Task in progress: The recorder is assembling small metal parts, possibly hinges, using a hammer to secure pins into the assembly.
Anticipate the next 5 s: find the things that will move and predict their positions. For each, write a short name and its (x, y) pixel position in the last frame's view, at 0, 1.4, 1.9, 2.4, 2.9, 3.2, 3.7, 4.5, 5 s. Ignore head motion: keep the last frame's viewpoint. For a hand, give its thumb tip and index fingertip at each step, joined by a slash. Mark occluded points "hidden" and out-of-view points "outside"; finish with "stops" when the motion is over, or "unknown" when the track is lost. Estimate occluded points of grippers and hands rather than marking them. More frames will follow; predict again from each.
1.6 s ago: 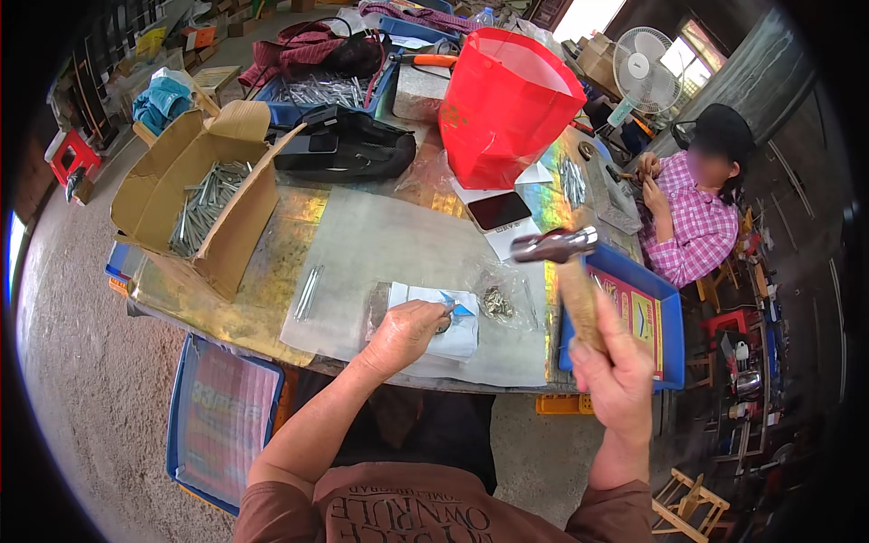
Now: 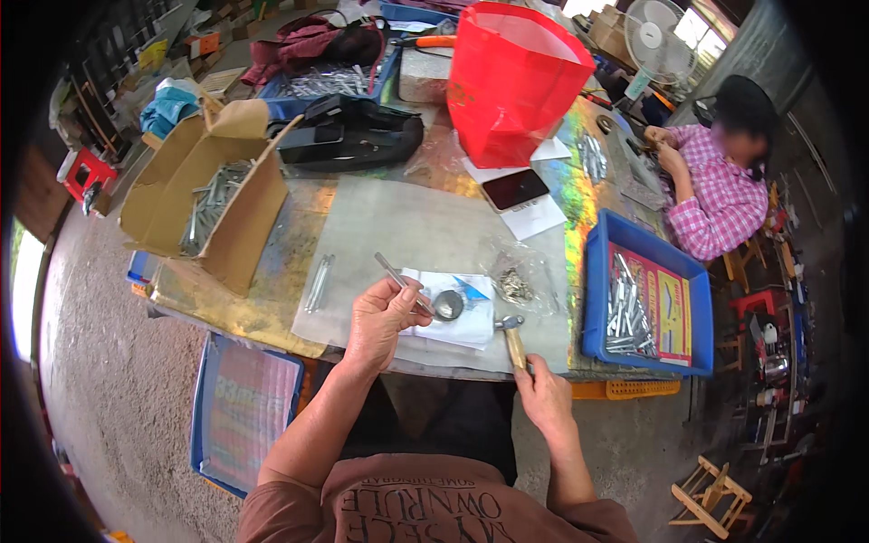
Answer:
slim silver metal strip: hidden hidden hidden hidden hidden hidden hidden (177, 189) (197, 195)
left hand: (411, 288)/(419, 287) (230, 208)/(226, 189) (212, 236)/(228, 219) (230, 230)/(224, 223) (224, 218)/(218, 219) (223, 221)/(215, 221) (208, 238)/(203, 236) (159, 181)/(161, 176) (180, 198)/(185, 190)
right hand: (521, 371)/(530, 360) (530, 362)/(529, 358) (532, 362)/(530, 358) (536, 366)/(533, 359) (541, 371)/(537, 363) (539, 369)/(535, 363) (540, 376)/(539, 370) (538, 375)/(537, 369) (534, 367)/(531, 362)

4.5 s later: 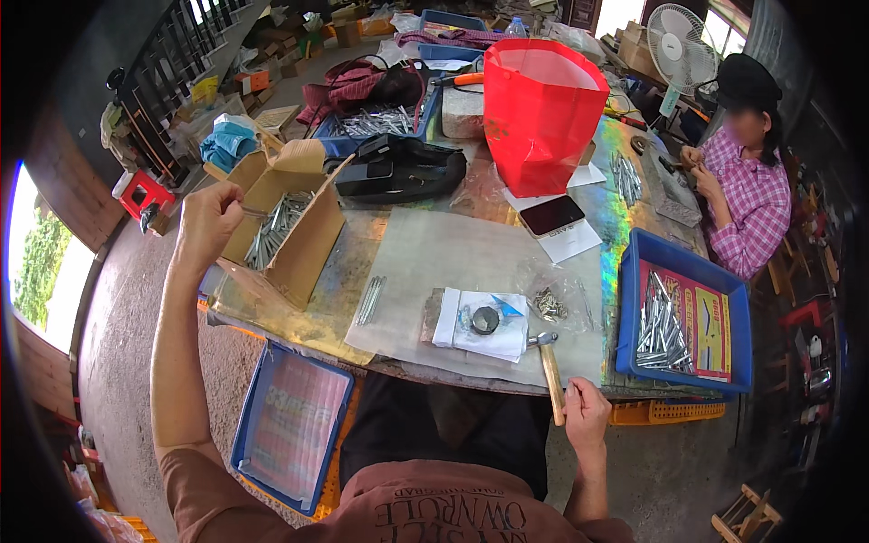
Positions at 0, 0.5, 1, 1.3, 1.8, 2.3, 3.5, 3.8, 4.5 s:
slim silver metal strip: (250, 212) (269, 218) (293, 225) (412, 323) (479, 360) (464, 358) (455, 360) (456, 360) hidden
left hand: (234, 204)/(235, 200) (251, 221)/(256, 214) (263, 224)/(270, 217) (379, 316)/(382, 309) (457, 358)/(463, 333) (471, 363)/(475, 363) (464, 365)/(465, 368) (464, 367)/(465, 369) unknown
right hand: (573, 391)/(573, 386) (569, 383)/(567, 379) (558, 382)/(557, 377) (513, 374)/(507, 366) (510, 376)/(498, 386) (545, 345)/(543, 347) (565, 314)/(566, 315) (567, 308)/(567, 310) (566, 311)/(559, 306)

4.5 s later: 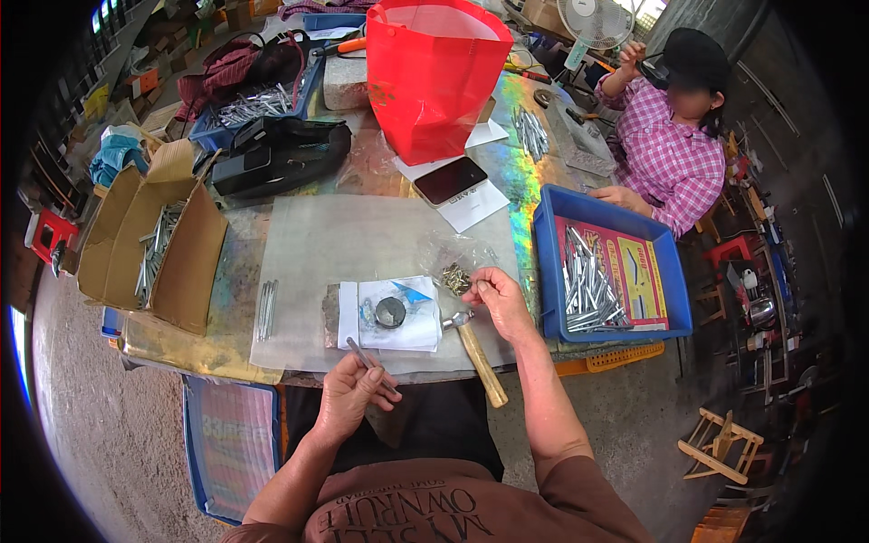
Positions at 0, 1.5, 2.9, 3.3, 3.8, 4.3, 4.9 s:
ball-peen hammer with wooden handle: (474, 350) (474, 350) (474, 350) (474, 350) (474, 350) (474, 348) (499, 323)
slim silver metal strip: hidden (380, 348) (369, 351) (357, 319) (369, 299) (370, 299) (392, 305)
tiny metal pin: (471, 281) (420, 366) hidden hidden hidden hidden hidden
right hand: (478, 283)/(470, 279) (422, 366)/(425, 368) (412, 365)/(409, 374) (424, 362)/(414, 376) (474, 366)/(465, 376) (479, 369)/(493, 351) (497, 357)/(502, 329)

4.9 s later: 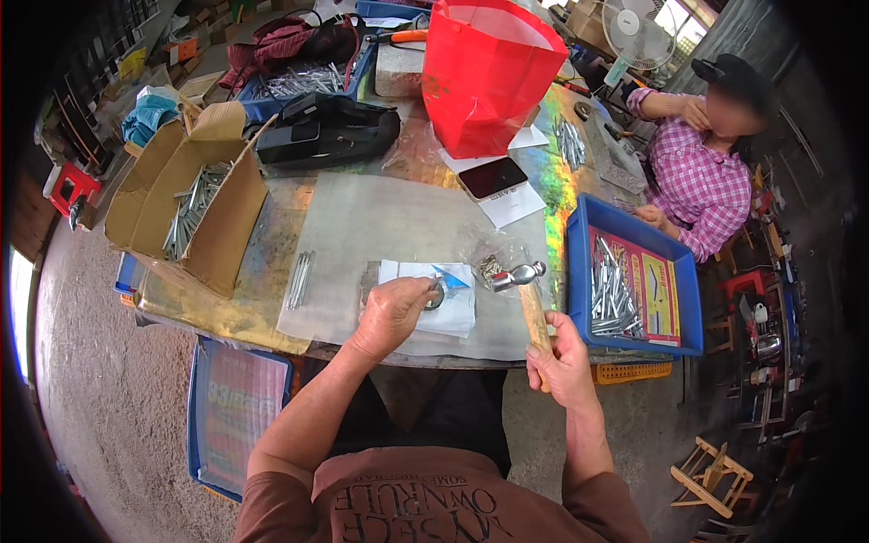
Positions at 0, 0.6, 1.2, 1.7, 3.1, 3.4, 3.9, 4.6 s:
ball-peen hammer with wooden handle: (534, 315) (587, 254) (487, 287) (531, 312) (504, 340) stops
slim silver metal strip: (432, 286) (438, 283) hidden hidden (417, 276) (395, 268) (392, 270) (385, 274)
left hand: (432, 293)/(430, 289) (436, 294)/(432, 289) (440, 296)/(434, 290) (438, 295)/(433, 287) (422, 285)/(418, 285) (401, 265)/(407, 269) (397, 269)/(403, 280) (394, 275)/(400, 286)
right hand: (528, 347)/(535, 322) (553, 329)/(562, 267) (535, 332)/(528, 279) (542, 349)/(545, 309) (504, 359)/(509, 336) (504, 361)/(514, 339) (538, 354)/(536, 350) (461, 337)/(458, 319)

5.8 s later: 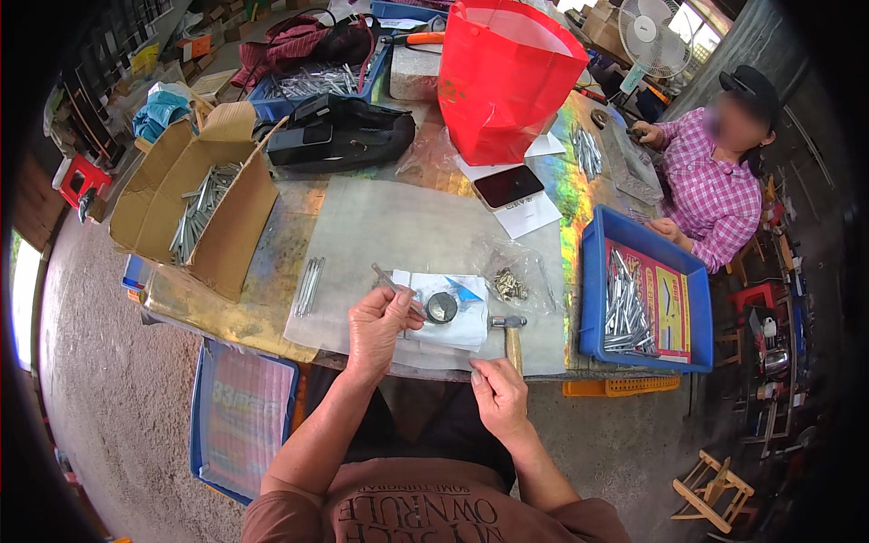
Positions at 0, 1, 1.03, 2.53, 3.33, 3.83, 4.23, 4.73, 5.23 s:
slim silver metal strip: (399, 291) (335, 264) (331, 263) hidden hidden hidden hidden hidden hidden
left hand: (405, 293)/(411, 299) (350, 282)/(353, 283) (340, 279)/(342, 281) (204, 226)/(205, 220) (190, 230)/(196, 223) (174, 222)/(183, 220) stops
right hand: (478, 373)/(476, 363) (475, 388)/(474, 381) (475, 389)/(475, 381) (472, 388)/(470, 382) (465, 396)/(467, 389) (453, 401)/(457, 395) (445, 402)/(449, 394) (608, 335)/(607, 314) (598, 338)/(595, 327)

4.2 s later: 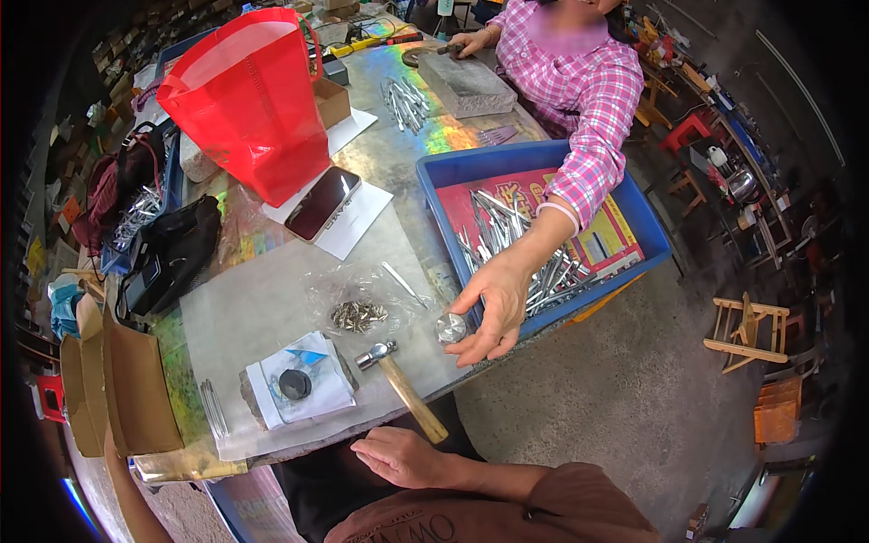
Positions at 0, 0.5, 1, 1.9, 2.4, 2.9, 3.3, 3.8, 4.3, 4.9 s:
slim silver metal strip: hidden hidden hidden hidden hidden (255, 422) (314, 430) (356, 459) (362, 467) (356, 463)
left hand: (114, 408)/(121, 401) (114, 407)/(120, 399) (117, 407)/(121, 397) (108, 390)/(109, 381) (70, 398)/(59, 385) (254, 423)/(248, 405) (312, 435)/(308, 419) (340, 469)/(339, 459) (363, 479)/(362, 470) (360, 474)/(358, 466)
right hand: (362, 458)/(360, 450) (473, 332)/(450, 313) (479, 324)/(474, 311) (528, 297)/(514, 286) (535, 351)/(520, 342) (375, 436)/(360, 426) (354, 451)/(355, 446) (376, 455)/(381, 449) (383, 343)/(382, 338) (384, 311)/(386, 307)

